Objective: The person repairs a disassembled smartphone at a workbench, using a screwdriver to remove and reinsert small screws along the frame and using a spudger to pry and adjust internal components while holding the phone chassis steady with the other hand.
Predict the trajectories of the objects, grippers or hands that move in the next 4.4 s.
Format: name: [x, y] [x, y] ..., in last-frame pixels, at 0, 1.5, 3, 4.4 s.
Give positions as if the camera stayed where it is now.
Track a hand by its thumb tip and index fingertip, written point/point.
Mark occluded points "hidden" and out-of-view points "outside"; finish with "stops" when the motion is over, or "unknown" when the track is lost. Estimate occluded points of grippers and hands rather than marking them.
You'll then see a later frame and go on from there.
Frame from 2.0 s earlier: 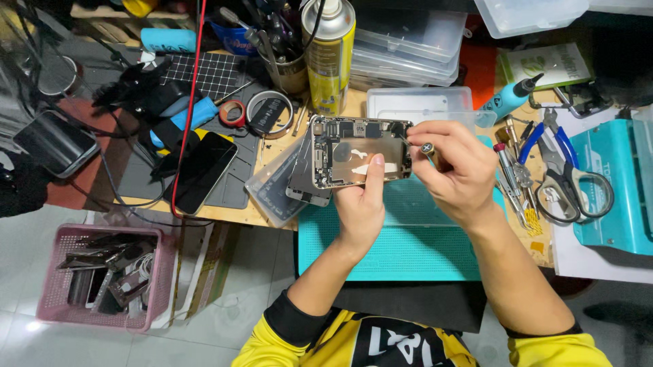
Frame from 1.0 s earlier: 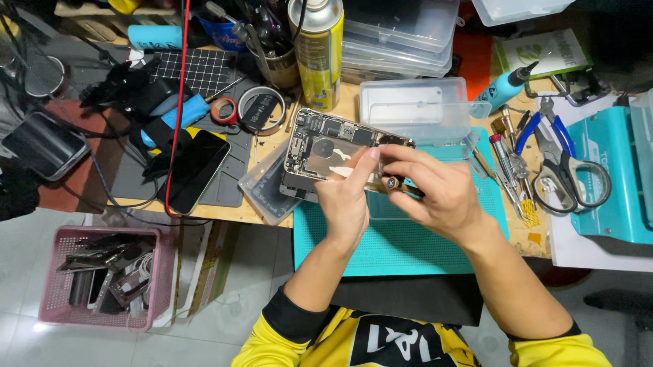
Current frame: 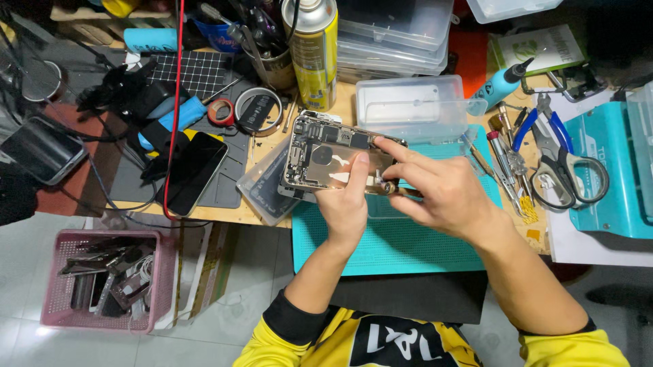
opened smartphone chassis: [346, 155] [352, 158] [357, 164] [350, 170]
gold precision screwdriver: [401, 191] [407, 171] [429, 144] [412, 184]
left hand: [363, 157]/[365, 152] [372, 161]/[372, 155] [384, 171]/[378, 162] [381, 173]/[372, 170]
right hand: [397, 197]/[395, 177] [393, 156]/[397, 147] [401, 157]/[400, 146] [399, 172]/[398, 160]

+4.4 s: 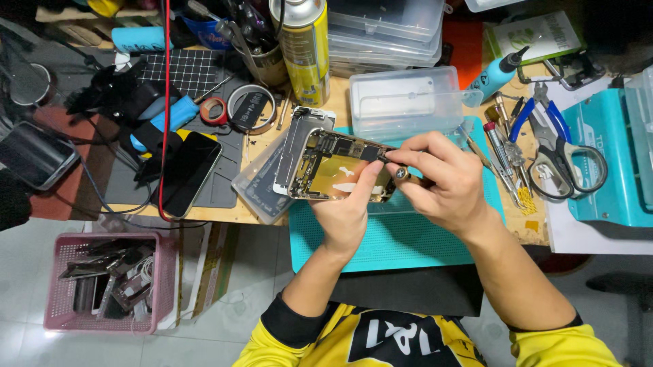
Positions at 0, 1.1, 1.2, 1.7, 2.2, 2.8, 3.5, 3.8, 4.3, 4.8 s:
opened smartphone chassis: [346, 166] [356, 181] [356, 182] [355, 173] [350, 154] stops
gold precision screwdriver: [408, 178] [425, 182] [426, 182] [447, 169] [471, 131] [451, 137] [442, 132] [437, 138] stops
left hand: [378, 168]/[368, 166] [390, 176]/[387, 163] [389, 177]/[384, 165] [388, 176]/[381, 166] [378, 164]/[365, 153] [378, 168]/[363, 155] [368, 159]/[364, 145] [365, 162]/[361, 145] [364, 160]/[359, 146] [371, 163]/[366, 146]
right hand: [396, 166]/[394, 154] [404, 169]/[404, 159] [402, 169]/[405, 158] [418, 155]/[410, 148] [470, 119]/[460, 121] [431, 141]/[441, 134] [422, 134]/[430, 129] [419, 139]/[429, 133] [419, 142]/[426, 135] [426, 138]/[433, 134]

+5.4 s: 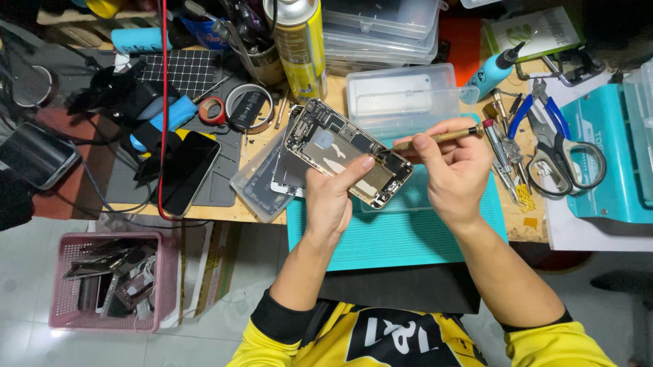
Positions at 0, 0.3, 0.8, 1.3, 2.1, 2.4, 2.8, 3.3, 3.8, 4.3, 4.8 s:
opened smartphone chassis: [349, 154] [347, 155] [349, 149] [353, 144] [348, 142] [347, 144] [344, 151] [354, 179] [355, 185] [351, 171] [357, 180]
gold precision screwdriver: [436, 139] [434, 141] [436, 143] [440, 138] [443, 129] [444, 131] [442, 130] [446, 132] [445, 134] [486, 144] [443, 176]
left hand: [369, 162]/[364, 149] [367, 164]/[362, 150] [368, 159]/[363, 144] [371, 153]/[366, 139] [371, 153]/[367, 143] [370, 153]/[367, 144] [371, 160]/[367, 158] [382, 164]/[370, 153] [385, 166]/[378, 160] [380, 172]/[375, 164] [385, 170]/[381, 161]
right hand: [422, 137]/[433, 133] [418, 140]/[426, 135] [415, 141]/[426, 136] [424, 135]/[435, 130] [429, 127]/[438, 123] [427, 130]/[437, 124] [432, 129]/[438, 126] [447, 128]/[443, 128] [451, 131]/[445, 129] [472, 127]/[454, 135] [406, 169]/[413, 159]

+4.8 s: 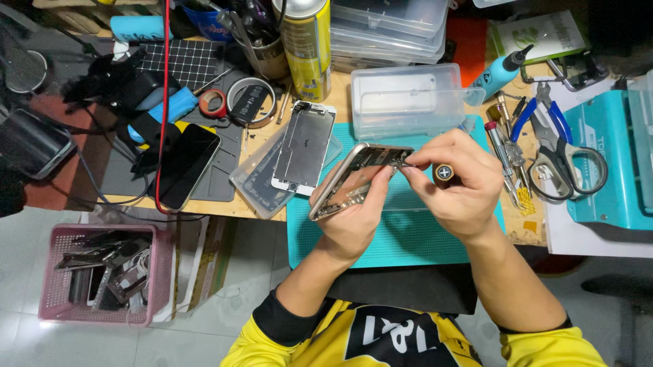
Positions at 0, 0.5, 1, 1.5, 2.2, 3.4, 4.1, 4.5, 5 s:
opened smartphone chassis: [359, 178] [359, 180] [356, 184] [353, 175] [366, 150] [418, 165] [418, 168] stops
gold precision screwdriver: [445, 176] [445, 175] [438, 179] [438, 172] [424, 150] [432, 157] [425, 169] [426, 172] [416, 176]
small metal phone component: [402, 163] [401, 164] [399, 163] [394, 161] [394, 139] [409, 140] [401, 146] stops
left hand: [388, 169]/[383, 159] [388, 171]/[381, 158] [387, 167]/[371, 157] [384, 171]/[381, 160] [369, 166]/[369, 146] [385, 168]/[396, 141] [394, 145]/[405, 125] [391, 149]/[399, 125] [396, 154]/[402, 130]
right hand: [408, 169]/[415, 159] [403, 168]/[412, 159] [402, 169]/[407, 153] [399, 165]/[404, 153] [402, 145]/[407, 135] [414, 144]/[420, 133] [412, 161]/[417, 148] [412, 163]/[420, 148] [414, 171]/[414, 151]

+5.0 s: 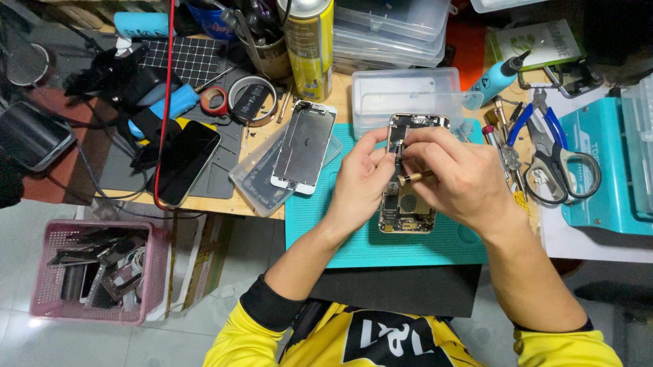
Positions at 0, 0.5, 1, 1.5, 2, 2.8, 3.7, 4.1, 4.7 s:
gold precision screwdriver: [414, 177] [419, 176] [416, 176] [416, 175] [416, 172] [430, 162] [425, 159] [425, 149] [428, 140]
left hand: [395, 155]/[401, 132] [392, 159]/[402, 129] [392, 158]/[401, 129] [389, 158]/[396, 129] [387, 157]/[395, 130] [394, 161]/[386, 125] [391, 157]/[402, 130] [392, 145]/[406, 128] [398, 144]/[411, 125]
right hand: [412, 173]/[413, 153] [404, 162]/[416, 152] [402, 159]/[413, 154] [402, 157]/[409, 149] [404, 159]/[404, 150] [405, 155]/[409, 143] [421, 165]/[410, 136] [422, 154]/[412, 133] [421, 145]/[415, 130]

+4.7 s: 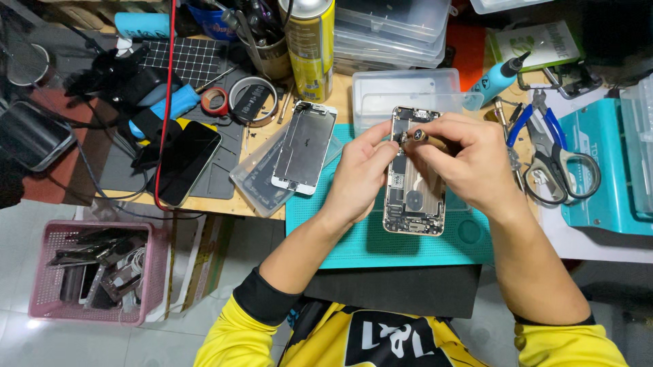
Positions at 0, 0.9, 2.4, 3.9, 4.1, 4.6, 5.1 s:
opened smartphone chassis: [415, 171] [418, 166] [407, 175] [404, 114] [387, 117] [374, 119] [375, 125]
gold precision screwdriver: [428, 141] hidden [429, 156] [483, 130] [466, 138] [469, 141] [452, 148]
left hand: [398, 144]/[411, 125] [398, 148]/[413, 119] [392, 156]/[406, 128] [370, 133]/[330, 101] [408, 146]/[410, 134] [401, 144]/[404, 137] [400, 151]/[402, 140]
right hand: [421, 146]/[416, 131] [418, 154]/[410, 143] [421, 165]/[409, 142] [447, 133]/[446, 126] [429, 139]/[432, 130] [433, 142]/[431, 131] [423, 147]/[423, 133]

